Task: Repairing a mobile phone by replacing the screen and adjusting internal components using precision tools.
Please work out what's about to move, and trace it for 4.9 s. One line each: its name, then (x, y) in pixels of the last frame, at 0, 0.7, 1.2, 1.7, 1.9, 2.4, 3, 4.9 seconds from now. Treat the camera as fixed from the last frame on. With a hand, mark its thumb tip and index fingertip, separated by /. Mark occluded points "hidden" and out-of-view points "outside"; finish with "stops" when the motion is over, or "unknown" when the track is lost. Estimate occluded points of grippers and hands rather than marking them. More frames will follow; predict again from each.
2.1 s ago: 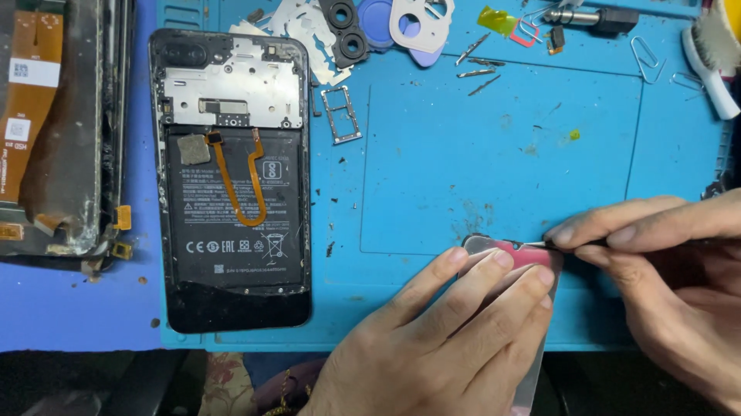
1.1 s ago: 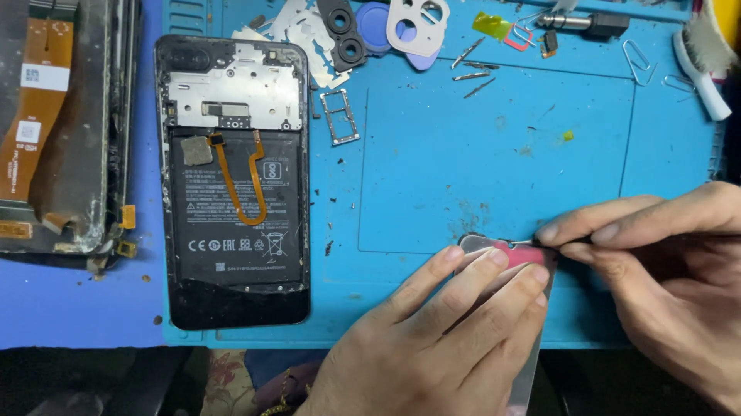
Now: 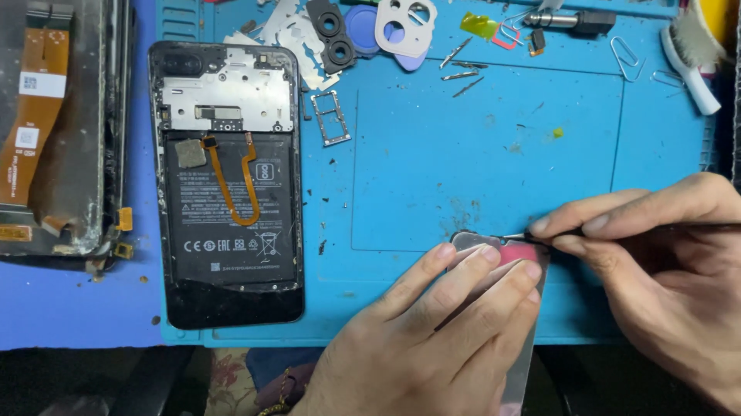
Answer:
silver-backed replacement phone screen: (484, 337) (485, 342) (489, 343) (492, 344) (492, 342) (496, 341) (495, 344) (530, 414)
black precision tweezers: (619, 232) (622, 233) (625, 231) (635, 231) (635, 229) (639, 229) (639, 233) hidden
left hand: (516, 344)/(539, 286) (522, 369)/(538, 289) (524, 372)/(543, 289) (521, 360)/(550, 293) (511, 352)/(549, 292) (516, 359)/(554, 294) (518, 357)/(553, 295) outside/(611, 357)

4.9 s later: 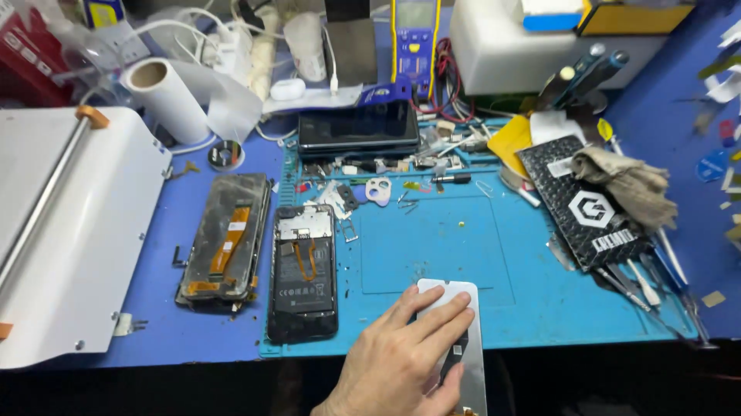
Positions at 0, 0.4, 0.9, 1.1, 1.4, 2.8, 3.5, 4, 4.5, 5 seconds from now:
silver-backed replacement phone screen: (449, 352) (455, 363) (457, 361) (456, 364) (450, 364) (439, 332) (430, 316) (431, 316) (430, 315) (427, 310)
black precision tweezers: hidden hidden hidden hidden hidden hidden (489, 245) (488, 260) (484, 260) (480, 261)
left hand: (457, 363)/(475, 309) (466, 370)/(479, 317) (465, 369)/(481, 317) (466, 369)/(479, 316) (461, 369)/(474, 320) (455, 344)/(456, 303) (438, 312)/(454, 300) (442, 309)/(455, 300) (437, 304)/(452, 300) (431, 300)/(449, 297)

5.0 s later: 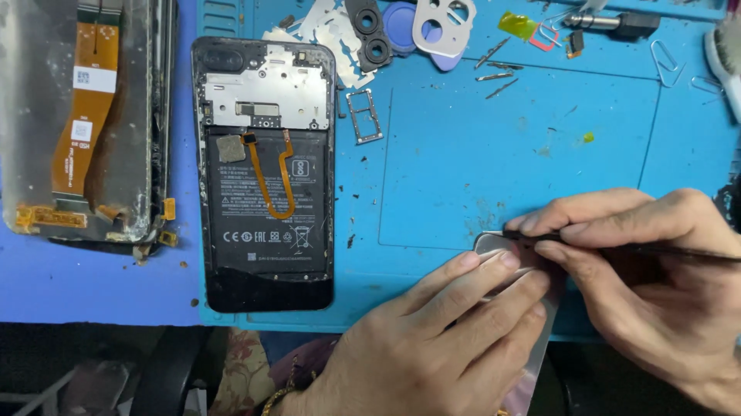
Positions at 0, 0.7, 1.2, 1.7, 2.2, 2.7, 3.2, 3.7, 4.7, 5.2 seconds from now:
silver-backed replacement phone screen: (499, 335) (531, 332) (545, 382) outside (621, 333) (554, 285) (551, 277) (540, 280) (552, 285) (561, 287)
black precision tweezers: (614, 245) (651, 222) outside outside outside (675, 360) (685, 371) outside outside outside
left hand: (521, 335)/(541, 310) (529, 361)/(600, 342) outside unknown
right hand: (553, 249)/(589, 240) (580, 237)/(579, 222) outside/(701, 285) outside/(740, 367) (730, 391)/(676, 319) (635, 331)/(629, 294) (639, 358)/(638, 313) outside/(698, 269) outside outside

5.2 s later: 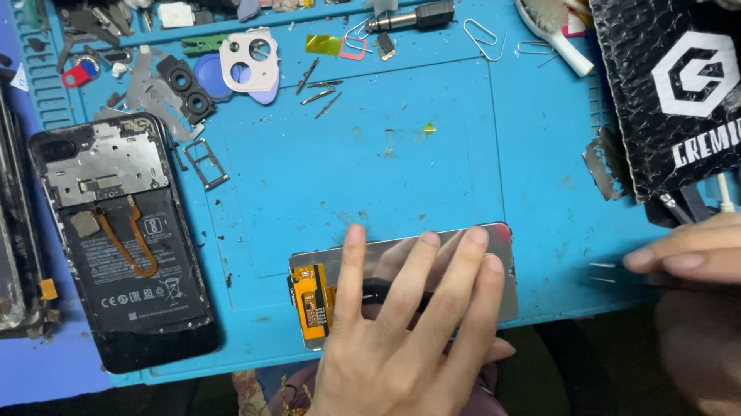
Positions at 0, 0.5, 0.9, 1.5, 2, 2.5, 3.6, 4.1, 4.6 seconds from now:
black precision tweezers: (689, 283) (629, 214) (627, 229) (626, 224) (618, 199) (605, 207) (596, 201) (600, 204) (592, 199)
left hand: (505, 326)/(493, 261) (485, 306)/(503, 264) (476, 336)/(505, 265) (495, 302)/(503, 265) (493, 290)/(501, 269) (493, 287)/(499, 266) (490, 289)/(496, 265) stops
right hand: (682, 306)/(679, 260) (583, 198)/(602, 207) (574, 228)/(593, 226) (567, 212)/(572, 227) (548, 214)/(578, 185) (548, 204)/(566, 215) (543, 204)/(568, 205) (538, 209)/(565, 209) (530, 209)/(557, 203)

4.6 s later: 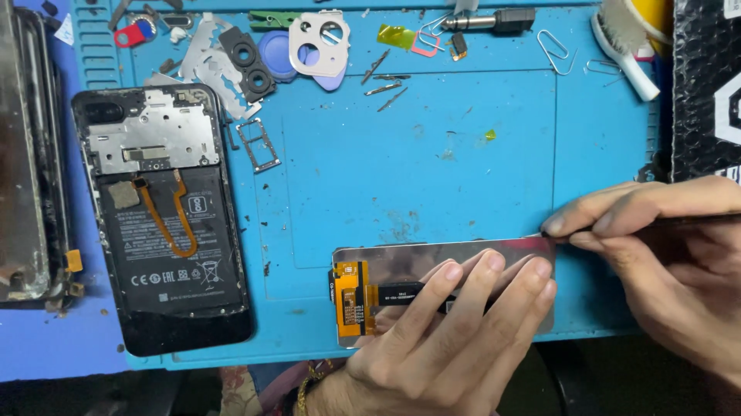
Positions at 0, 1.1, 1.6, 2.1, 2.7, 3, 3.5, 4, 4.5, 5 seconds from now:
silver-backed replacement phone screen: (445, 291) (435, 292) (433, 294) (428, 296) (417, 291) (413, 294) stops
black precision tweezers: (648, 226) (607, 223) (589, 227) (529, 223) (532, 225) (521, 231) (517, 232) (528, 236) (525, 228) (515, 224)
left hand: (541, 304)/(550, 281) (524, 328)/(542, 277) (514, 335)/(535, 273) (497, 343)/(508, 288) (443, 323)/(455, 294) (435, 319)/(447, 299) (432, 325)/(442, 305) (433, 333)/(444, 301) stops
right hand: (578, 228)/(611, 227) (536, 235)/(565, 228) (525, 232)/(555, 228) (467, 235)/(493, 228) (483, 241)/(492, 237) (476, 247)/(488, 236) (465, 247)/(486, 236) (468, 247)/(486, 240) (469, 241)/(495, 233) (457, 243)/(481, 232)

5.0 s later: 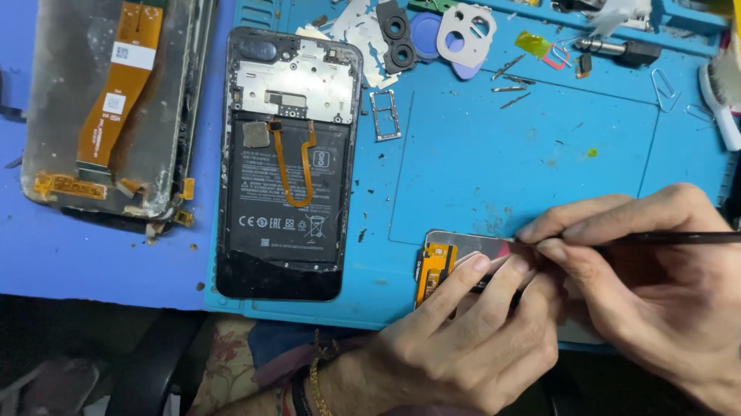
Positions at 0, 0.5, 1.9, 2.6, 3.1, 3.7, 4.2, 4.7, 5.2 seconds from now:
black precision tweezers: (628, 239) (638, 236) (618, 249) (596, 247) (593, 246) (582, 244) (574, 243) (569, 238) (574, 241)
left hand: (550, 328)/(550, 298) (556, 330)/(559, 294) (545, 331)/(542, 307) (539, 332)/(530, 319) (536, 328)/(535, 311) (532, 336)/(539, 308) (528, 331)/(533, 311) (531, 334)/(532, 310) (538, 342)/(531, 324)
right hand: (556, 249)/(588, 242) (555, 244)/(589, 242) (533, 253)/(566, 250) (514, 254)/(547, 248) (507, 254)/(543, 248) (500, 250)/(534, 244) (490, 250)/(522, 244) (491, 248)/(523, 242) (495, 248)/(528, 242)

